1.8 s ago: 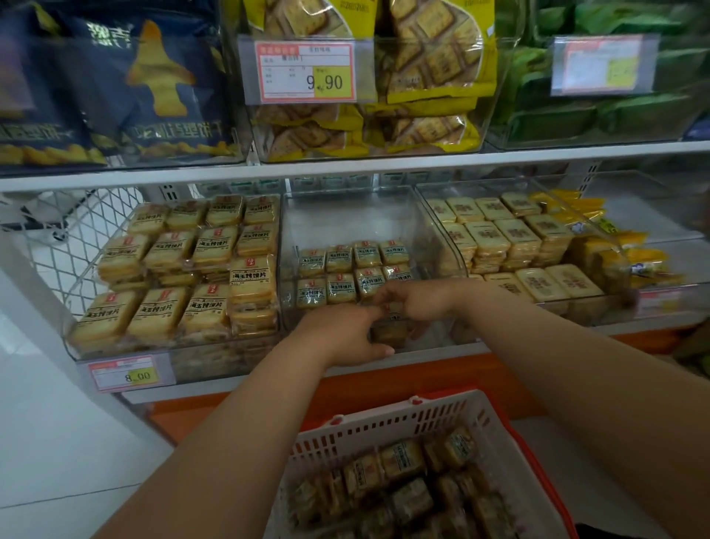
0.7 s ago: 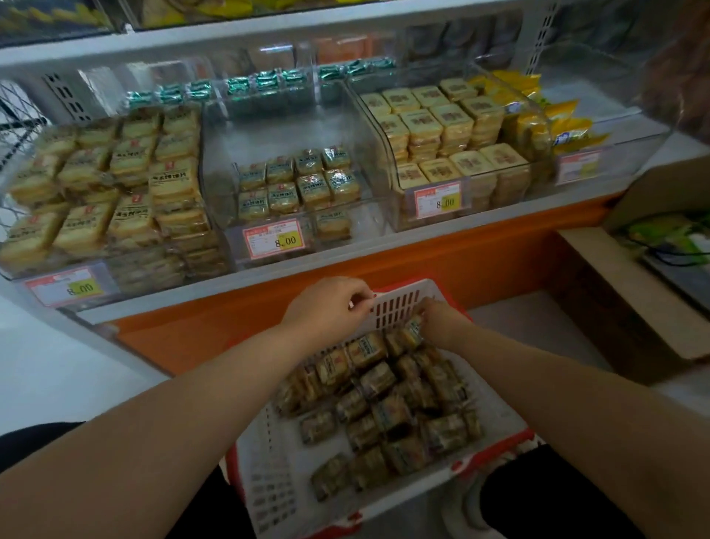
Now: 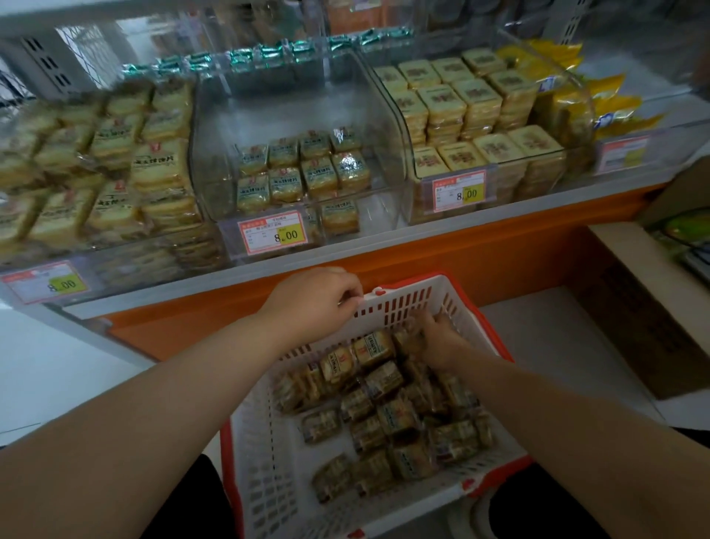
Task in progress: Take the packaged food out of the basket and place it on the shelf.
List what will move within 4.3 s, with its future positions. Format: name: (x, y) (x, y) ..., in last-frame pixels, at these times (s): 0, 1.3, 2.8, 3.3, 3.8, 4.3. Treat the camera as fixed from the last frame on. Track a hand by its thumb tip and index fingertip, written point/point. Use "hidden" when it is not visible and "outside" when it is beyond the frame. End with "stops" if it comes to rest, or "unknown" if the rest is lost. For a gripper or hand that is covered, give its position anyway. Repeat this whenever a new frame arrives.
wrapped cracker pack: (413, 333) (372, 169) (357, 170) (361, 183) (365, 195) (368, 207)
left hand: (363, 292)/(363, 294) (361, 191)/(366, 179) (348, 200)/(351, 173) (310, 189)/(307, 217) (310, 192)/(312, 199) (323, 181)/(322, 199)
right hand: (404, 348)/(403, 312) (394, 161)/(370, 134) (407, 169)/(396, 150) (304, 187)/(323, 213) (295, 190)/(312, 210) (340, 111)/(332, 133)

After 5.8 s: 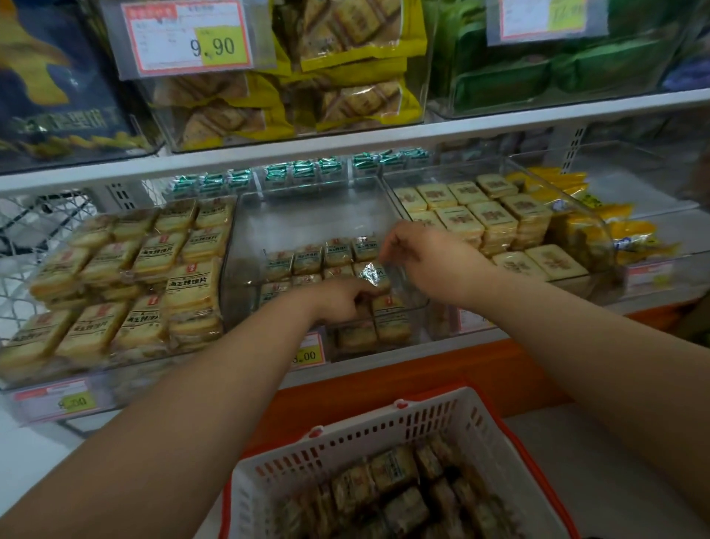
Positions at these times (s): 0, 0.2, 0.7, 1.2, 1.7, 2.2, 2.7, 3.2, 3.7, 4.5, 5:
wrapped cracker pack: hidden hidden hidden hidden hidden hidden outside outside (276, 462) (279, 251) (277, 254)
left hand: (366, 315)/(381, 295) (366, 319)/(375, 297) (353, 334)/(360, 303) (349, 342)/(358, 306) (351, 344)/(352, 310) (339, 312)/(344, 295) outside outside (287, 431)/(295, 413) (248, 301)/(230, 252) (252, 310)/(236, 249)
right hand: (407, 251)/(381, 253) (383, 265)/(373, 260) (384, 290)/(382, 285) (401, 287)/(374, 297) (395, 292)/(381, 299) (371, 284)/(350, 280) outside/(429, 532) outside/(407, 527) (297, 481)/(297, 379) (293, 270)/(292, 234) (285, 270)/(291, 235)

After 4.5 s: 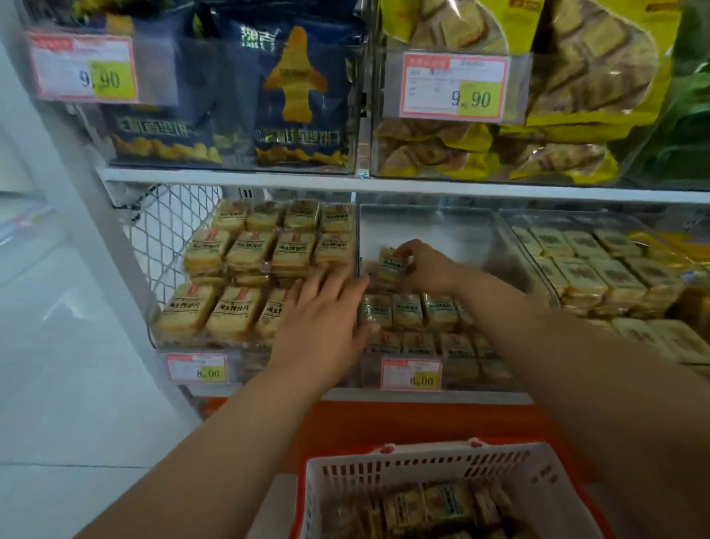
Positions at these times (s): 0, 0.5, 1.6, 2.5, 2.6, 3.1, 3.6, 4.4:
wrapped cracker pack: (448, 500) (448, 500) (446, 502) (434, 443) (433, 427) (453, 332) (412, 265) (404, 264)
left hand: (380, 319)/(367, 267) (383, 329)/(375, 266) (448, 513)/(443, 490) (417, 442)/(406, 413) (420, 405)/(406, 383) (444, 304)/(425, 296) (394, 341)/(381, 285) (421, 325)/(396, 284)
right hand: (398, 289)/(400, 253) (386, 286)/(393, 252) (458, 503)/(458, 493) (456, 486)/(435, 420) (473, 496)/(446, 416) (452, 380)/(447, 302) (414, 285)/(422, 252) (422, 273)/(402, 251)

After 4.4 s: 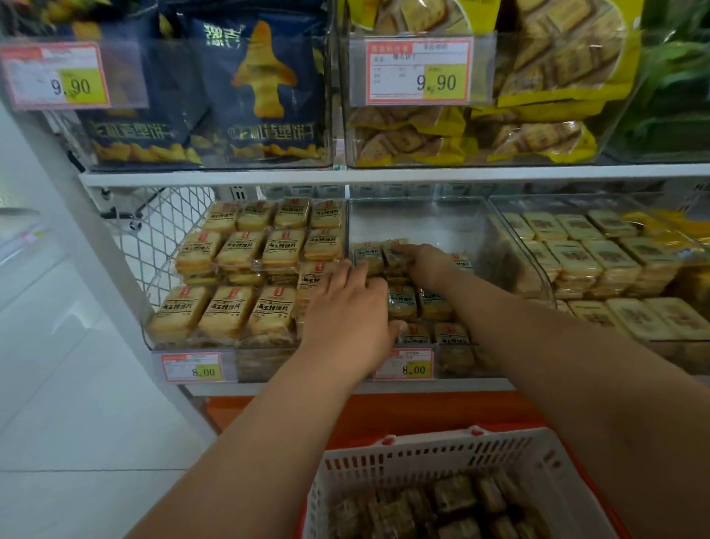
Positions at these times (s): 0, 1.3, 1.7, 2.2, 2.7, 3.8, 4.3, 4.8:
wrapped cracker pack: hidden hidden hidden (489, 514) (480, 418) (430, 255) (424, 254) (430, 255)
left hand: (409, 313)/(384, 274) (435, 532)/(436, 506) outside/(442, 521) (477, 519)/(479, 501) (478, 407)/(482, 395) (401, 269)/(403, 245) (392, 265)/(401, 243) (407, 291)/(418, 247)
right hand: (415, 263)/(394, 243) (509, 524)/(499, 479) outside (493, 446)/(493, 492) (508, 436)/(460, 344) (427, 251)/(436, 248) (428, 260)/(427, 246) (434, 264)/(434, 268)

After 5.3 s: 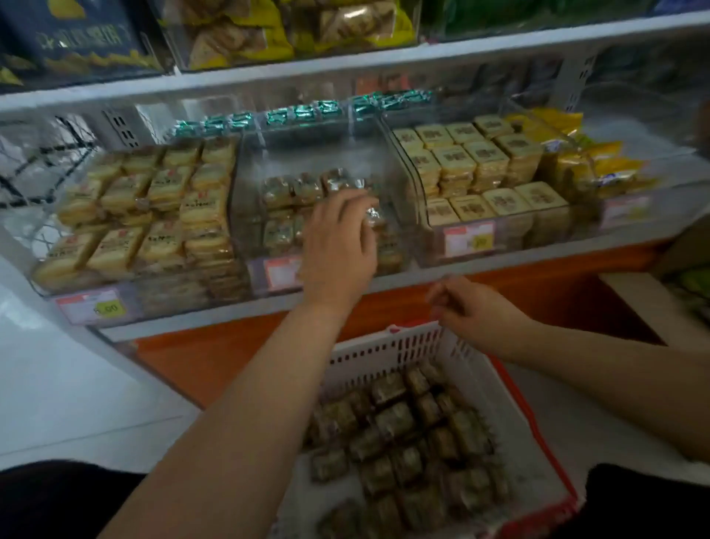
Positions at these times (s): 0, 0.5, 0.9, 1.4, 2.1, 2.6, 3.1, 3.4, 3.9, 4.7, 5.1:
wrapped cracker pack: hidden (450, 404) (429, 389) (414, 298) (359, 172) (362, 155) (361, 176) stops
left hand: (366, 222)/(374, 201) (403, 413)/(402, 394) (421, 425)/(404, 369) (393, 310)/(392, 306) (372, 198)/(352, 129) (371, 163)/(358, 126) (363, 187)/(366, 159) (354, 192)/(371, 156) (348, 188)/(332, 160) (370, 239)/(384, 230) (404, 432)/(412, 428)
right hand: (434, 309)/(425, 305) (471, 442)/(436, 397) (434, 383)/(417, 386) (425, 273)/(406, 280) (363, 194)/(368, 125) (384, 167)/(404, 138) (387, 167)/(402, 142) (387, 166)/(402, 143) (388, 164)/(403, 142) (419, 207)/(422, 180) (456, 466)/(454, 450)

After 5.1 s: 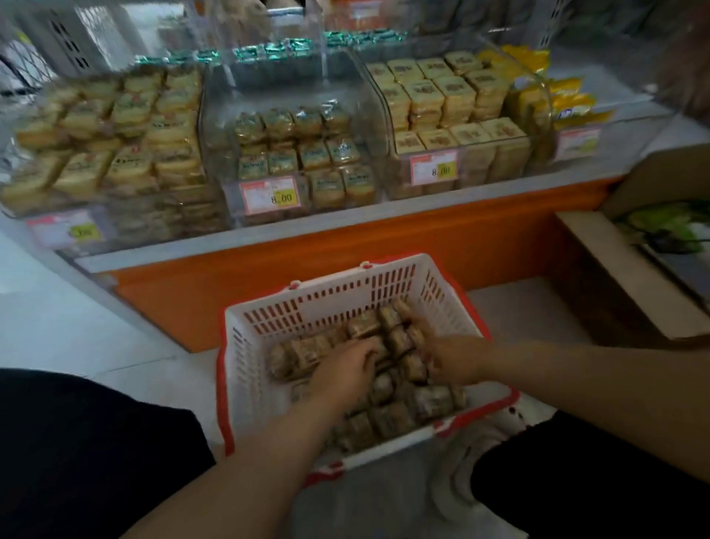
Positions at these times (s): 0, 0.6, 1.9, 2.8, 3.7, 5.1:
wrapped cracker pack: (433, 401) (409, 387) (230, 124) (246, 149) (232, 144) (232, 144)
left hand: (377, 351)/(385, 350) (359, 327)/(368, 322) (259, 145)/(251, 154) (208, 173)/(193, 132) (320, 300)/(321, 284) (310, 232)/(312, 236)
right hand: (422, 377)/(422, 367) (407, 390)/(399, 379) (243, 175)/(256, 100) (254, 167)/(243, 136) (364, 296)/(361, 290) (318, 265)/(330, 192)

